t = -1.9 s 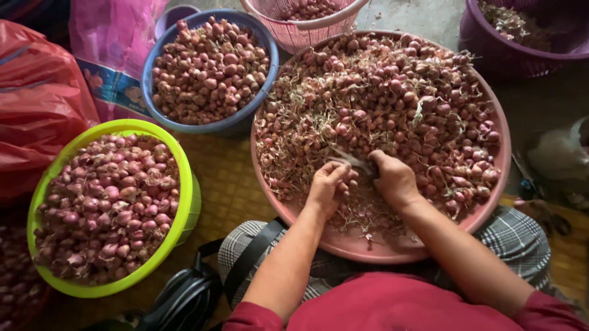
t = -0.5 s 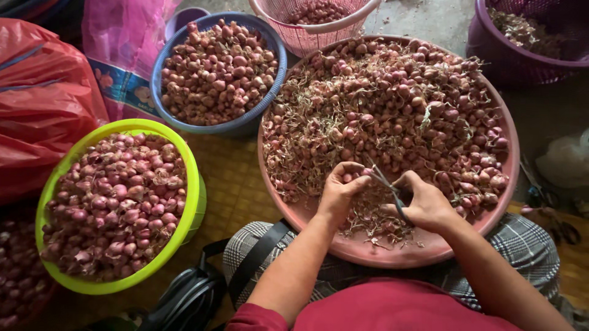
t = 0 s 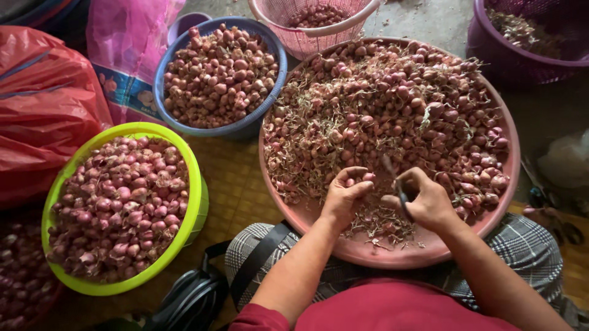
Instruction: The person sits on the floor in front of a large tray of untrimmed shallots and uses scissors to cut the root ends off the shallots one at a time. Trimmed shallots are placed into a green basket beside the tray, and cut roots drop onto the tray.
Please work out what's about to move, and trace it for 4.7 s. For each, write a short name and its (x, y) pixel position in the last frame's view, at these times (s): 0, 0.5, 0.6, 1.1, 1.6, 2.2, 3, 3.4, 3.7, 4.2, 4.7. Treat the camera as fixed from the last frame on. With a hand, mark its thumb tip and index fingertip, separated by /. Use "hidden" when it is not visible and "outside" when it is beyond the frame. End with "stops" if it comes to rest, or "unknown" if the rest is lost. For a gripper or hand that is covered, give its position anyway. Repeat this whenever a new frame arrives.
black-handled scissors: (399, 188) (403, 190) (406, 183) (432, 174) (406, 198) (399, 205) (405, 207) (394, 206) (396, 207) (384, 200) (399, 194)
handful of small shallots: (362, 179) (353, 175) (349, 149) hidden hidden hidden hidden hidden hidden hidden hidden
left hand: (367, 184)/(363, 172) (344, 159)/(356, 159) (339, 119)/(353, 121) (364, 148)/(362, 144) (349, 176)/(356, 173) (344, 193)/(344, 193) (369, 196)/(366, 192) (370, 199)/(368, 193) (373, 203)/(369, 197) (371, 194)/(365, 193) (360, 186)/(359, 182)
right hand: (385, 203)/(398, 187) (386, 191)/(389, 175) (391, 187)/(392, 172) (412, 176)/(415, 162) (389, 201)/(390, 183) (384, 210)/(386, 191) (385, 209)/(389, 182) (376, 208)/(381, 184) (380, 206)/(381, 185) (376, 204)/(380, 186) (381, 198)/(390, 178)

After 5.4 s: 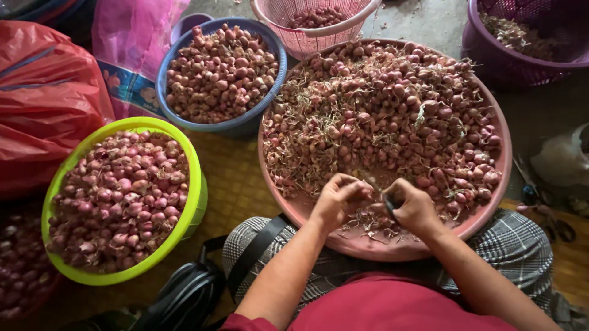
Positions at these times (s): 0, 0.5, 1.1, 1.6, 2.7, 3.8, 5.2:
black-handled scissors: (385, 198) (393, 194) (382, 210) (396, 204) (375, 197) (375, 200) (383, 202)
left hand: (355, 184)/(354, 182) (349, 205)/(348, 204) (361, 197)/(362, 195) (337, 191)/(335, 183) (366, 207)/(366, 205) (354, 187)/(355, 183) (367, 204)/(363, 206)
right hand: (375, 210)/(387, 195) (380, 207)/(389, 188) (375, 226)/(381, 213) (382, 213)/(388, 197) (369, 200)/(371, 185) (372, 218)/(382, 197) (371, 209)/(374, 189)

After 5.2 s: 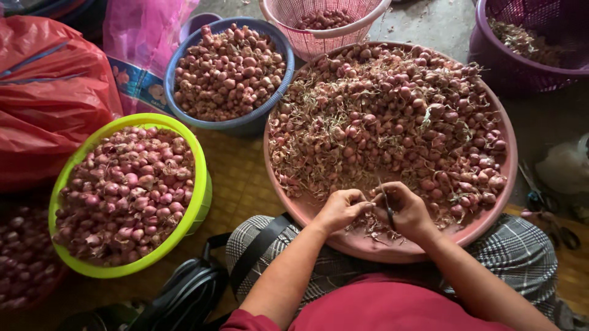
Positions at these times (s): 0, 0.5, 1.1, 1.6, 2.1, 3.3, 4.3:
black-handled scissors: (387, 204) (373, 200) (390, 199) (381, 201) (388, 127) (388, 174) (378, 197)
handful of small shallots: (369, 203) (364, 198) (372, 202) (362, 189) (349, 193) (354, 173) (354, 178)
left hand: (370, 205)/(366, 208) (373, 196)/(371, 198) (377, 203)/(371, 198) (366, 191)/(364, 188) (351, 178)/(353, 179) (351, 171)/(351, 166) (354, 177)/(354, 175)
right hand: (374, 211)/(378, 191) (383, 205)/(379, 186) (375, 198)/(379, 181) (376, 217)/(385, 203) (385, 140)/(396, 120) (373, 188)/(381, 169) (369, 207)/(378, 198)

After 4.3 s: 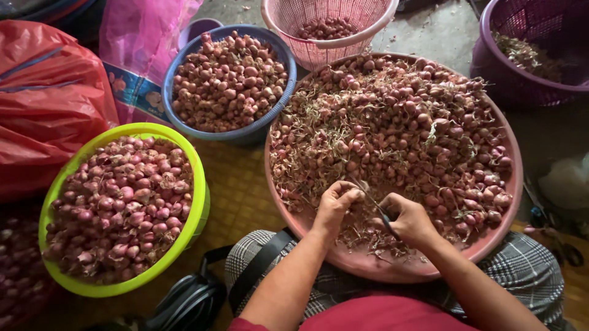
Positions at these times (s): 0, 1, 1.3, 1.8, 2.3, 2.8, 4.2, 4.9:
black-handled scissors: (381, 212) (416, 191) (403, 200) (392, 205) (392, 203) (389, 212) (400, 204) (397, 205)
handful of small shallots: hidden hidden hidden (377, 205) (367, 190) (364, 195) (350, 186) (373, 193)
left hand: (356, 192)/(357, 189) (361, 133)/(359, 129) (358, 148)/(362, 145) (378, 208)/(375, 198) (364, 194)/(361, 185) (365, 196)/(361, 191) (353, 184)/(351, 172) (370, 195)/(369, 190)
right hand: (371, 222)/(380, 213) (397, 195)/(400, 187) (387, 203)/(391, 191) (379, 203)/(384, 186) (382, 222)/(394, 203) (382, 224)/(390, 216) (390, 221)/(401, 209) (382, 204)/(388, 181)

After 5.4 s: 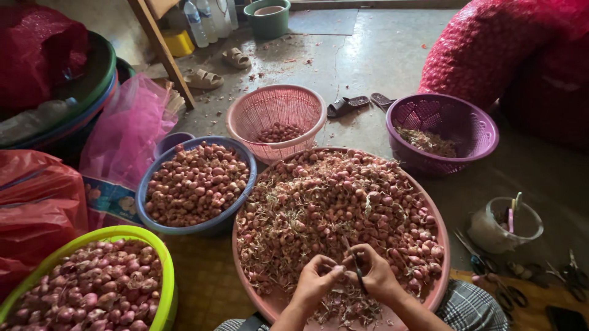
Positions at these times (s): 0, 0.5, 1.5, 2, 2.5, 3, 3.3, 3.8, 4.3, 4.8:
black-handled scissors: (357, 268) (354, 282) (343, 276) (342, 233) (316, 241) (326, 270) (326, 269) (324, 267) (324, 265) (330, 269)
left hand: (339, 270)/(337, 267) (331, 261)/(329, 259) (325, 257)/(330, 257) (318, 254)/(330, 252) (322, 251)/(321, 240) (320, 260)/(325, 254) (322, 261)/(306, 237) (329, 255)/(328, 242) (299, 259)/(284, 243) (310, 267)/(291, 266)
right hand: (345, 273)/(350, 253) (346, 295)/(352, 272) (330, 281)/(334, 261) (327, 235)/(331, 226) (323, 250)/(326, 236) (331, 276)/(330, 261) (376, 269)/(375, 261) (351, 267)/(348, 259) (325, 281)/(326, 267) (335, 279)/(328, 267)

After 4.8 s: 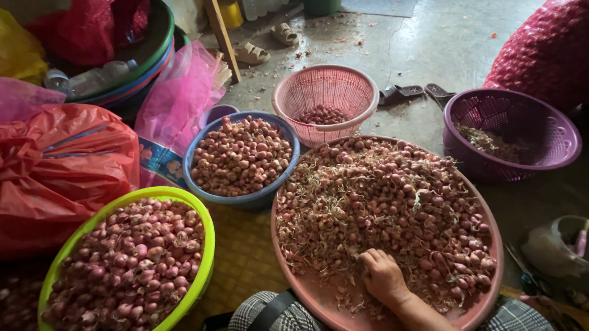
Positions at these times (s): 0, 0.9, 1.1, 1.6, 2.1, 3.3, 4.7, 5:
black-handled scissors: (364, 261) (374, 270) (378, 268) (398, 271) (385, 261) (384, 270) (386, 279) (391, 282)
small shallot with roots: hidden hidden hidden hidden (372, 264) (361, 252) stops
left hand: (367, 259)/(343, 253) (364, 243)/(362, 234) (341, 240)/(347, 234) (343, 246)/(343, 244) (371, 264)/(369, 258) (362, 252)/(357, 249) stops
right hand: (368, 272)/(362, 259) (385, 287)/(382, 267) (393, 282)/(388, 271) (403, 278)/(394, 263) (376, 261)/(378, 245) (381, 287)/(388, 273) (377, 286)/(384, 278) (382, 290)/(388, 280)

